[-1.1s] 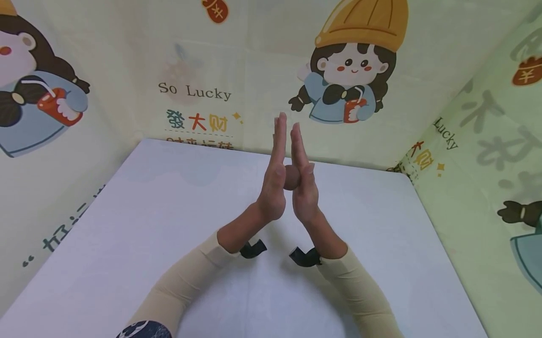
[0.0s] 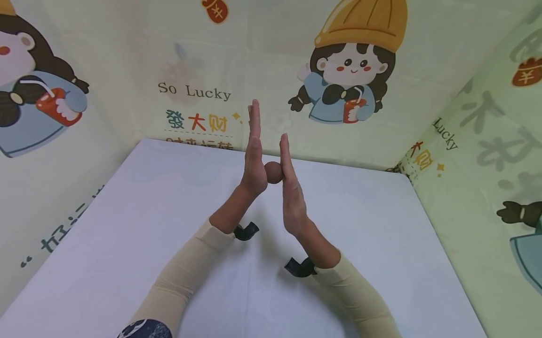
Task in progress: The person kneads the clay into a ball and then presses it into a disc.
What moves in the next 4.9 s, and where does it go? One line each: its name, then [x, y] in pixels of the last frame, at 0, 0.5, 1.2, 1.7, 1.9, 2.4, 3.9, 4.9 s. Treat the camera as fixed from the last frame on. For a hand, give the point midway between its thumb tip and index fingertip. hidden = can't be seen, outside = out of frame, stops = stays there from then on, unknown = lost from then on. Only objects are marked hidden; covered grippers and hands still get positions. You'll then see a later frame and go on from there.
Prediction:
brown clay lump: [274, 173] [280, 178] [294, 182] [296, 183] [295, 184] [292, 182] [278, 174] [295, 179]
left hand: [256, 119] [270, 132] [288, 152] [290, 156] [288, 155] [281, 148] [265, 126] [288, 152]

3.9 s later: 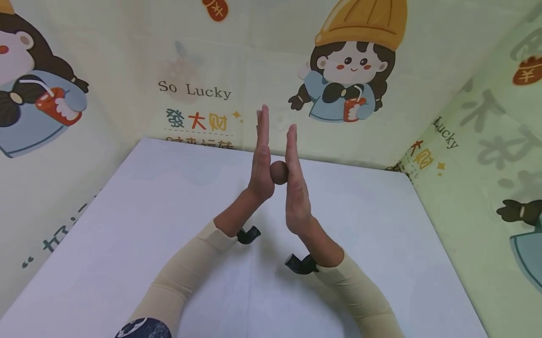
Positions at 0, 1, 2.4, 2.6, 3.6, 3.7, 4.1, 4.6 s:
brown clay lump: [279, 173] [295, 178] [286, 175] [282, 174] [279, 171] [280, 171] [284, 171] [290, 174]
left hand: [265, 125] [289, 151] [273, 132] [267, 125] [269, 125] [271, 126] [277, 133] [285, 141]
right hand: [294, 151] [316, 131] [298, 143] [295, 147] [296, 150] [297, 150] [301, 144] [309, 139]

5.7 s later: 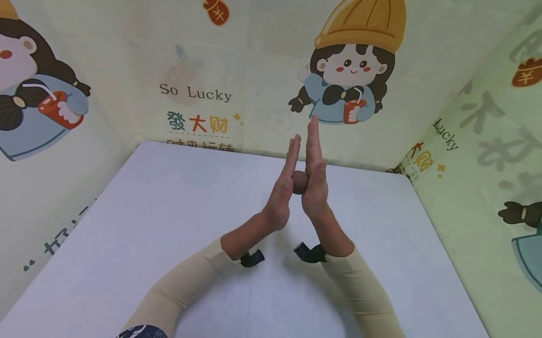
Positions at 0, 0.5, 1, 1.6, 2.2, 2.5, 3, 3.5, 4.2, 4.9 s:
brown clay lump: [299, 182] [297, 182] [286, 182] [279, 177] [283, 181] [289, 183] [298, 187] [301, 193] [303, 191] hidden
left hand: [294, 157] [292, 154] [276, 138] [265, 123] [275, 136] [285, 147] [293, 161] unknown
right hand: [320, 137] [314, 142] [299, 152] [292, 162] [299, 161] [307, 154] unknown

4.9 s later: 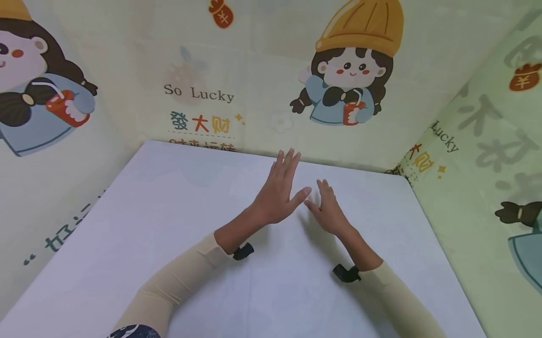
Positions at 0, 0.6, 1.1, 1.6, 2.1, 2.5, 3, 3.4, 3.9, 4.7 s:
left hand: [304, 171] [288, 171] [285, 172] unknown
right hand: [314, 191] [315, 202] [309, 199] [305, 200] [297, 204] stops

